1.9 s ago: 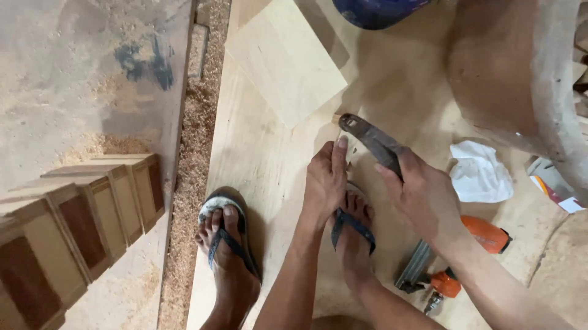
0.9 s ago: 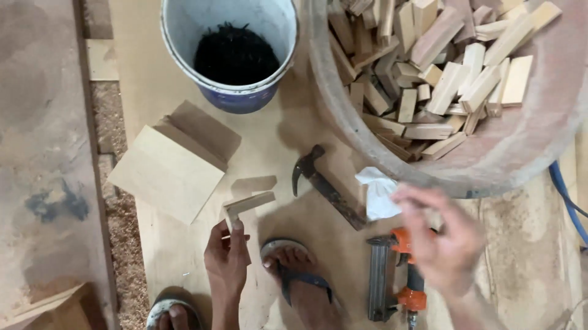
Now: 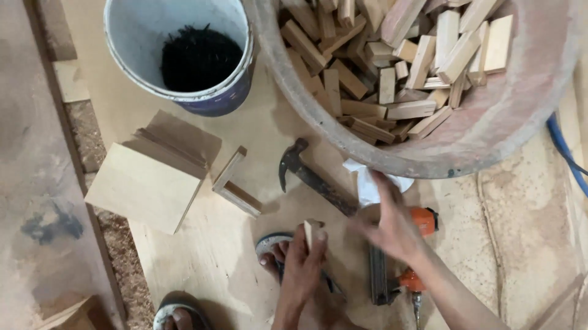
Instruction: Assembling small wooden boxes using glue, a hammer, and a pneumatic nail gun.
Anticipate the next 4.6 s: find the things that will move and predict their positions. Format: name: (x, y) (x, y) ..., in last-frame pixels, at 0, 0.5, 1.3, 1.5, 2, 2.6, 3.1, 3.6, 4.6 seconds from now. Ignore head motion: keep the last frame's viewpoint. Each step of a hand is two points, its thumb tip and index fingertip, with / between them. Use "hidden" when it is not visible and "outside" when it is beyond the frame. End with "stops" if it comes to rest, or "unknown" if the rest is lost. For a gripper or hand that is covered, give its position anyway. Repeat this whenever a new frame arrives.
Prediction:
L-shaped wooden frame piece: (227, 183) (227, 183) (227, 183) (227, 183) (227, 183) (312, 180) (315, 189) (339, 171) (287, 212)
short plywood strip: (311, 234) (304, 226) (277, 232) (229, 257) (204, 267) (218, 260) (204, 265) (193, 269) (231, 245)
white plastic glue bag: (371, 184) (374, 201) (365, 197) (283, 223) stops
left hand: (322, 232)/(325, 229) (317, 230)/(313, 211) (295, 231)/(288, 212) (221, 251)/(233, 236) (206, 264)/(213, 252) (226, 251)/(225, 237) (216, 249)/(219, 237) (211, 255)/(207, 241) (253, 242)/(247, 222)
right hand: (348, 224)/(368, 168) (368, 201)/(373, 186) (359, 208)/(384, 175) (309, 213)/(263, 202) (258, 179)/(261, 175) (301, 191)/(311, 172) (314, 199)/(310, 177) (336, 161)/(332, 171) (297, 219)/(278, 207)

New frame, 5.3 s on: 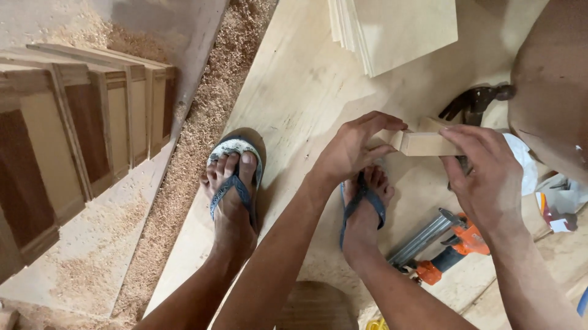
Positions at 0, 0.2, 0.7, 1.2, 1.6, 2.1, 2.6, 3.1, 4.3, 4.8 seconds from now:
orange pneumatic nail gun: (446, 245) (446, 245) (446, 245) (446, 245) (446, 245) (446, 245) (446, 245) (446, 245) (489, 211) (476, 209)
left hand: (393, 148)/(403, 126) (392, 147)/(402, 126) (405, 159)/(410, 123) (400, 152)/(408, 129) (399, 152)/(407, 127) (400, 153)/(407, 133) (399, 153)/(406, 130) (403, 151)/(409, 131) (398, 156)/(406, 133) (395, 155)/(404, 133)
right hand: (447, 154)/(444, 131) (445, 153)/(443, 131) (445, 152)/(442, 130) (444, 151)/(440, 130) (444, 152)/(440, 132) (442, 155)/(438, 134) (442, 152)/(437, 132) (516, 234)/(541, 227) (471, 232)/(499, 232) (457, 221)/(493, 204)

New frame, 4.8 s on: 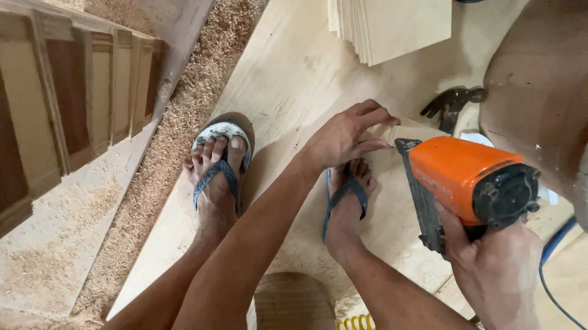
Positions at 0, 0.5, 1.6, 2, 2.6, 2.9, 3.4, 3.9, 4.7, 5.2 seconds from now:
L-shaped wooden frame piece: (413, 133) (409, 133) (421, 127) (421, 132) (411, 110) (411, 110) (411, 110) (424, 134) (425, 127) (454, 134)
short plywood strip: (379, 133) (382, 133) (399, 144) (395, 115) (371, 128) (371, 128) (371, 128) (397, 141) (406, 169) (430, 182)
white plastic glue bag: (476, 139) (476, 139) (476, 139) (476, 139) (476, 139) (476, 139) (476, 139) (460, 168) (420, 212) (448, 197)
orange pneumatic nail gun: (461, 194) (471, 190) (444, 237) (427, 229) stops
left hand: (388, 143)/(395, 123) (391, 146)/(399, 123) (404, 119)/(411, 93) (405, 103)/(397, 106) (355, 118)/(347, 115) (371, 156)/(341, 108) (372, 154)/(341, 97) (419, 149)/(406, 135) (399, 155)/(416, 157) (451, 188)/(423, 169)
right hand: (442, 207)/(473, 193) (450, 204)/(472, 212) (445, 230)/(435, 232) (447, 233)/(461, 231) (585, 208)/(583, 198) outside (507, 174)/(489, 164) (465, 161)/(477, 157) (439, 203)/(443, 195) (469, 187)/(488, 206)

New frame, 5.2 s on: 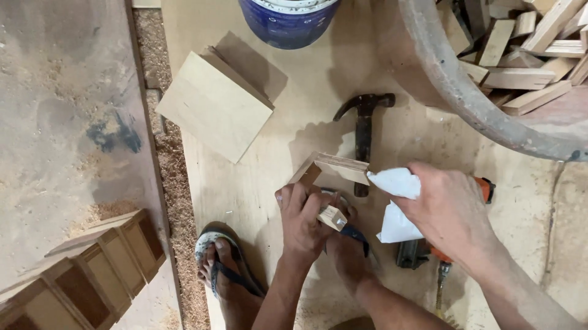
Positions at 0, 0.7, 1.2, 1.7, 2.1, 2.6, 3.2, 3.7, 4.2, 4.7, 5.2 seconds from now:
L-shaped wooden frame piece: (331, 165) (318, 166) (315, 163) (300, 167) (281, 172) (278, 174) (274, 184) (279, 180) (273, 184) (275, 187) (273, 182)
short plywood strip: (332, 217) (284, 187) (283, 182) (279, 187) (271, 192) (268, 196) hidden hidden hidden hidden hidden
flat plywood strip: hidden outside outside (315, 183) (275, 191) (270, 194) stops
white plastic glue bag: (398, 200) (412, 136) stops
left hand: (335, 221)/(333, 202) (300, 178)/(288, 172) (304, 193)/(274, 164) (285, 199)/(266, 174) (279, 201)/(267, 177) (274, 201)/(266, 178) (273, 202)/(267, 181) (277, 201)/(270, 179) (278, 208)/(266, 182) (274, 204)/(270, 181) (283, 215)/(272, 204)
right hand: (387, 192)/(419, 199) outside outside/(563, 58) (312, 192)/(317, 166) (298, 193)/(285, 173) (294, 192)/(283, 176) (293, 190)/(282, 176) (293, 191)/(280, 178) (294, 186)/(282, 177) (292, 189)/(282, 179) (300, 185)/(288, 177)

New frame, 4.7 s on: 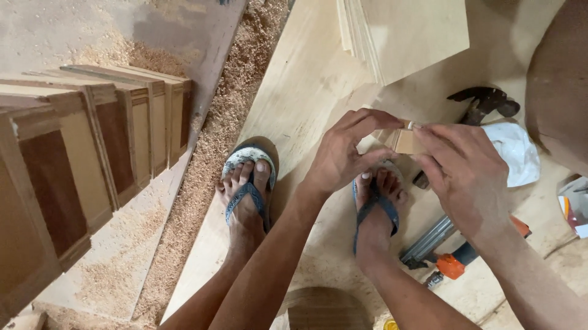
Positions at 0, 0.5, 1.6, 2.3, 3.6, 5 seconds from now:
L-shaped wooden frame piece: (390, 134) (385, 128) (384, 126) (386, 126) (389, 134) (440, 131)
flat plywood strip: (410, 142) (412, 143) (410, 143) (411, 144) (412, 142) (440, 146)
left hand: (398, 152)/(402, 125) (394, 168)/(393, 151) (394, 168)/(393, 163) (399, 168)/(395, 138) (403, 152)/(403, 125) (411, 157)/(411, 125)
right hand: (418, 146)/(418, 130) (423, 147)/(421, 132) (423, 145)/(420, 131) (421, 146)/(419, 132) (419, 147)/(418, 129) (464, 236)/(473, 242)

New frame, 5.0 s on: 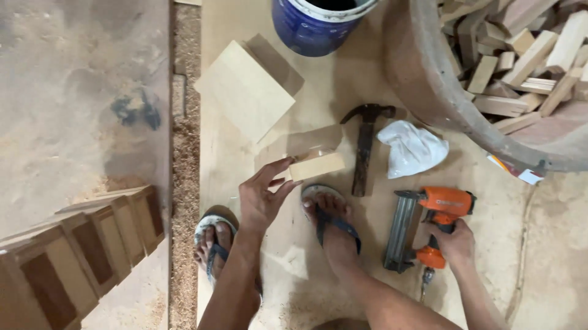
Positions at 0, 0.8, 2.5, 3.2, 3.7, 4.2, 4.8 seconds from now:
L-shaped wooden frame piece: (312, 156) hidden (287, 156) hidden hidden hidden hidden
flat plywood strip: (316, 166) (294, 171) (310, 170) hidden hidden hidden hidden
orange pneumatic nail gun: (430, 225) (310, 198) (440, 219) hidden hidden hidden hidden
left hand: (298, 182)/(289, 160) (288, 183)/(286, 162) (334, 185)/(303, 178) (362, 297)/(353, 283) unknown
right hand: (428, 223)/(443, 226) (336, 202)/(369, 203) (447, 209)/(445, 211) (409, 252)/(394, 250) unknown

